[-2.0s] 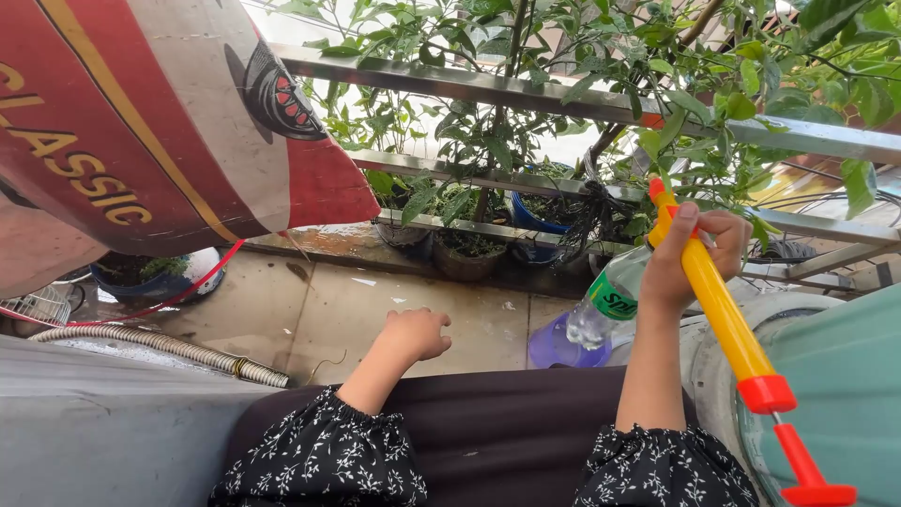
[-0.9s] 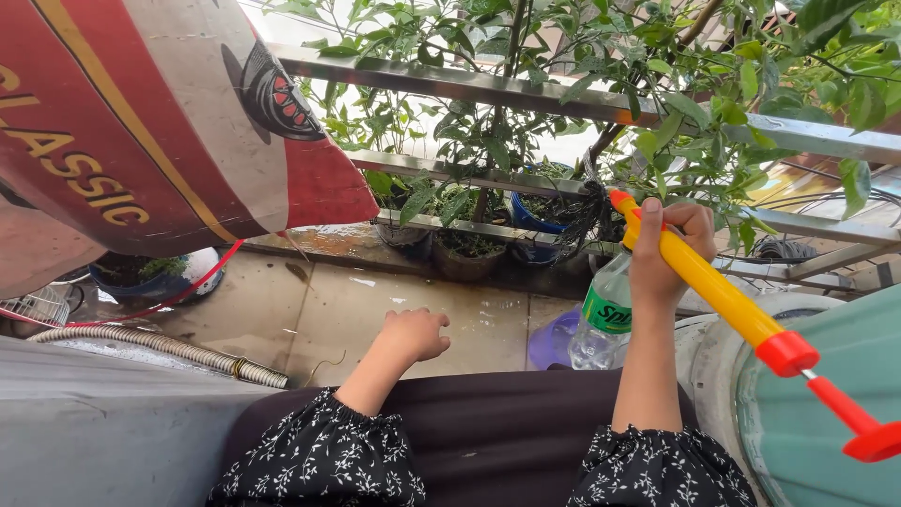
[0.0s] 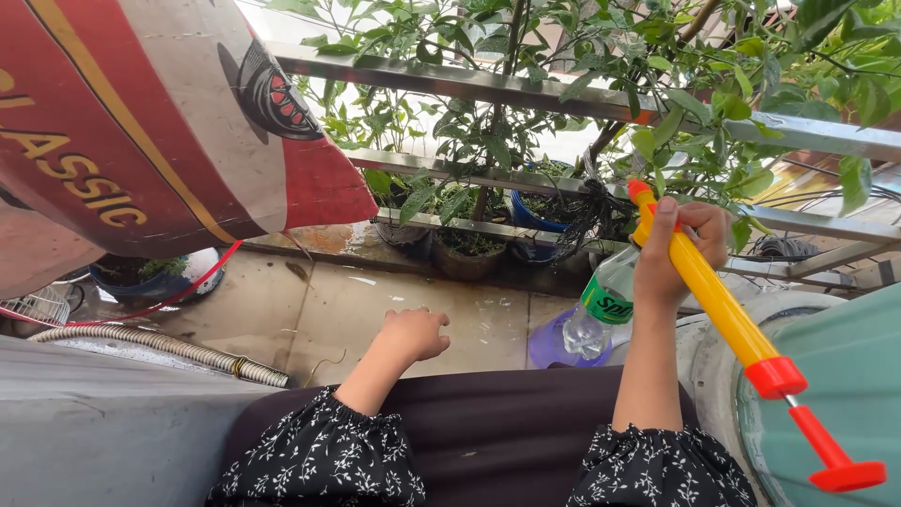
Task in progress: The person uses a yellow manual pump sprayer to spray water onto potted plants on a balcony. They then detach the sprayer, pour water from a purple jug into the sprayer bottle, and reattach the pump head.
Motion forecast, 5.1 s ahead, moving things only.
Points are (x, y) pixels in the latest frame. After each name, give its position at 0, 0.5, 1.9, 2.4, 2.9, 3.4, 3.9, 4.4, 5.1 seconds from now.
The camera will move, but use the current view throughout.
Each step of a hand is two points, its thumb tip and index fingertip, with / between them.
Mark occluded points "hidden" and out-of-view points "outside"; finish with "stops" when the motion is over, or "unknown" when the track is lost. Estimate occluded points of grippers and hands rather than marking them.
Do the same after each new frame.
yellow pump sprayer with attached Sprite bottle: (690, 263) (625, 261) (572, 273) (574, 277) (578, 282) (589, 295) (587, 297) (582, 296) (616, 288)
right hand: (673, 198)/(677, 222) (565, 216)/(577, 232) (523, 233)/(536, 245) (525, 239)/(539, 252) (534, 239)/(550, 252) (551, 257)/(568, 269) (550, 262)/(564, 263) (546, 262)/(561, 266) (591, 239)/(604, 262)

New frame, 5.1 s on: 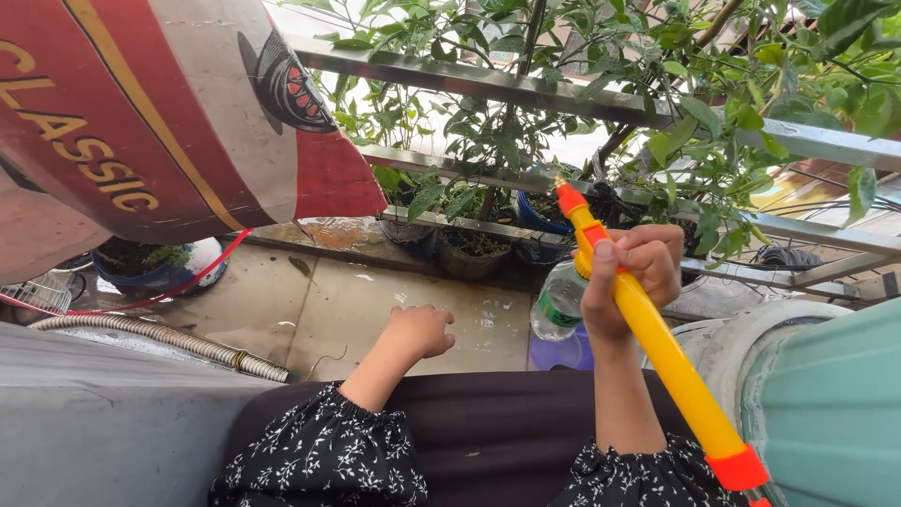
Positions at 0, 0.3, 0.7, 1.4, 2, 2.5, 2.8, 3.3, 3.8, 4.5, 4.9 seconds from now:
yellow pump sprayer with attached Sprite bottle: (626, 293) (672, 289) (694, 276) (788, 288) (818, 303) (825, 301) (826, 297) (805, 286) (854, 293) (844, 326) (814, 332)
right hand: (603, 243)/(614, 266) (661, 222)/(666, 246) (683, 210)/(684, 235) (793, 221)/(787, 250) (857, 254)/(832, 279) (863, 243)/(840, 274) (853, 240)/(834, 269) (808, 223)/(800, 253) (897, 245)/(884, 267) (882, 269)/(861, 283) (861, 279)/(833, 304)

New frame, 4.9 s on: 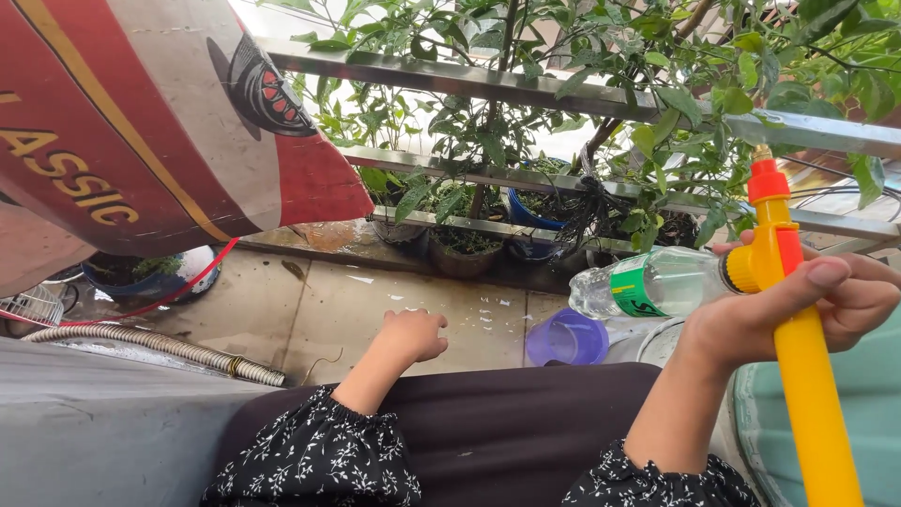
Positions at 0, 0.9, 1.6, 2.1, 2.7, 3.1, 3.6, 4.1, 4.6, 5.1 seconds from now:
yellow pump sprayer with attached Sprite bottle: (794, 321) (711, 326) (565, 308) (493, 321) (484, 324) (496, 332) (509, 340) (511, 353) stops
left hand: (441, 337)/(443, 323) (442, 338)/(444, 324) (491, 327)/(493, 271) (490, 324)/(483, 276) (472, 302)/(464, 269) (480, 303)/(472, 269) (480, 332)/(469, 285) (484, 336)/(481, 293) stops
right hand: (837, 266)/(812, 292) (724, 280)/(732, 298) (527, 269)/(546, 279) (447, 302)/(461, 283) (489, 293)/(478, 265) (496, 288)/(481, 273) (499, 288)/(487, 283) (501, 301)/(491, 288) (501, 290)/(491, 284) (495, 294)/(488, 288)

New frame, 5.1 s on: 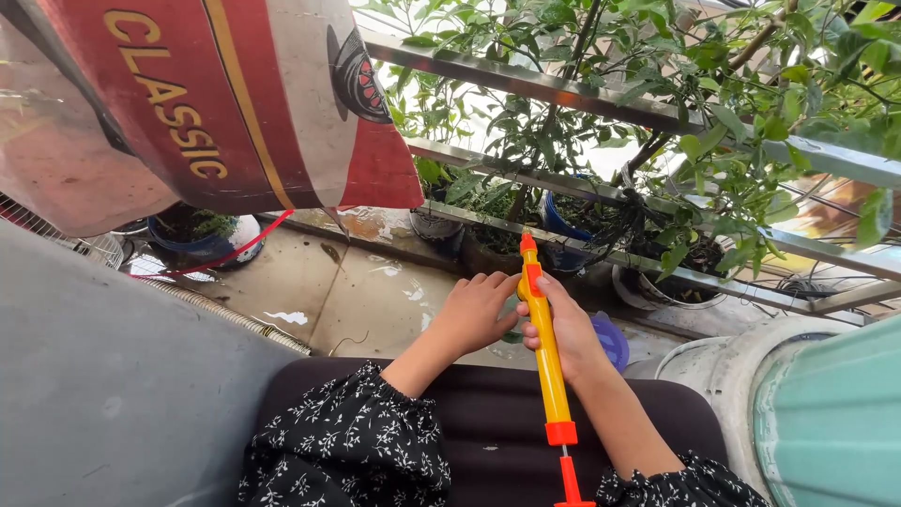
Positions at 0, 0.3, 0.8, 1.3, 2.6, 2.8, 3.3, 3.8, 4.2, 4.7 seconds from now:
yellow pump sprayer with attached Sprite bottle: (543, 332) (540, 337) (531, 332) (526, 333) (530, 337) (528, 337) (529, 333) (549, 321) (566, 316) (593, 303)
left hand: (516, 313)/(519, 278) (519, 315)/(519, 282) (510, 313)/(509, 284) (507, 320)/(506, 290) (505, 321)/(501, 289) (504, 320)/(499, 289) (508, 321)/(508, 288) (508, 323)/(517, 292) (506, 326)/(514, 297) (505, 328)/(513, 300)
right hand: (539, 275)/(529, 273) (538, 279)/(529, 275) (527, 278)/(519, 276) (526, 280)/(517, 276) (521, 283)/(512, 277) (521, 282)/(511, 280) (530, 283)/(514, 291) (565, 271)/(544, 280) (589, 267)/(568, 272) (614, 252)/(591, 262)

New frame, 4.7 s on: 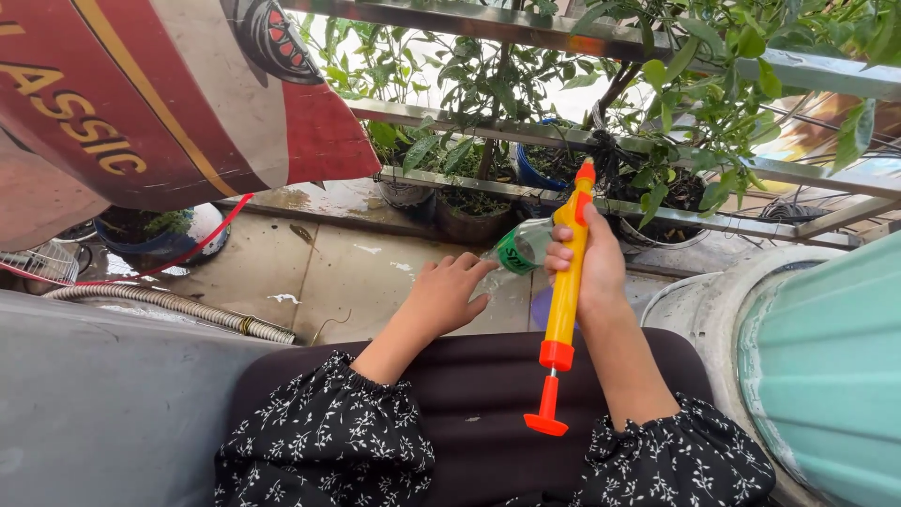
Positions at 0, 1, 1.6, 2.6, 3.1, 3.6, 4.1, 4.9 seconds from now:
yellow pump sprayer with attached Sprite bottle: (570, 263) (653, 247) (656, 237) (548, 277) (525, 290) (508, 295) (494, 298) (493, 300)
left hand: (484, 297)/(490, 267) (485, 298)/(491, 272) (483, 299)/(489, 274) (481, 300)/(487, 275) (478, 303)/(470, 304) (469, 310)/(461, 311) (464, 315)/(453, 311) (465, 315)/(454, 300)
right hand: (588, 207)/(565, 220) (699, 197)/(672, 202) (705, 189)/(702, 177) (544, 218)/(532, 208) (516, 237)/(509, 237) (502, 246)/(493, 252) (476, 255)/(467, 249) (477, 254)/(467, 243)

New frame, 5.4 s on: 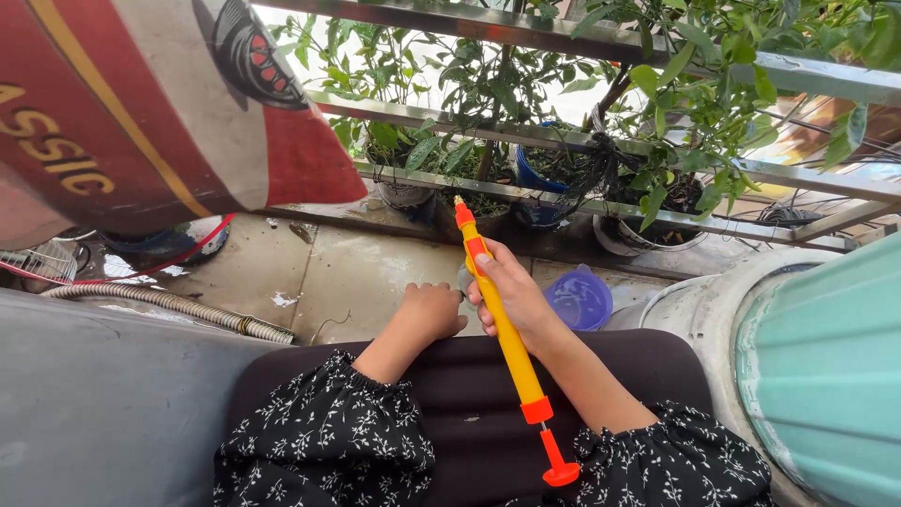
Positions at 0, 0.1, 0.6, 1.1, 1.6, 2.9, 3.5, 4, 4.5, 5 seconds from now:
right hand: (482, 252)/(470, 244) (481, 253)/(469, 244) (482, 253)/(471, 242) (483, 252)/(471, 242) (484, 252)/(471, 242) (476, 256)/(463, 243) (478, 257)/(468, 250) (483, 252)/(475, 249) (480, 256)/(473, 252) (504, 249)/(497, 249)

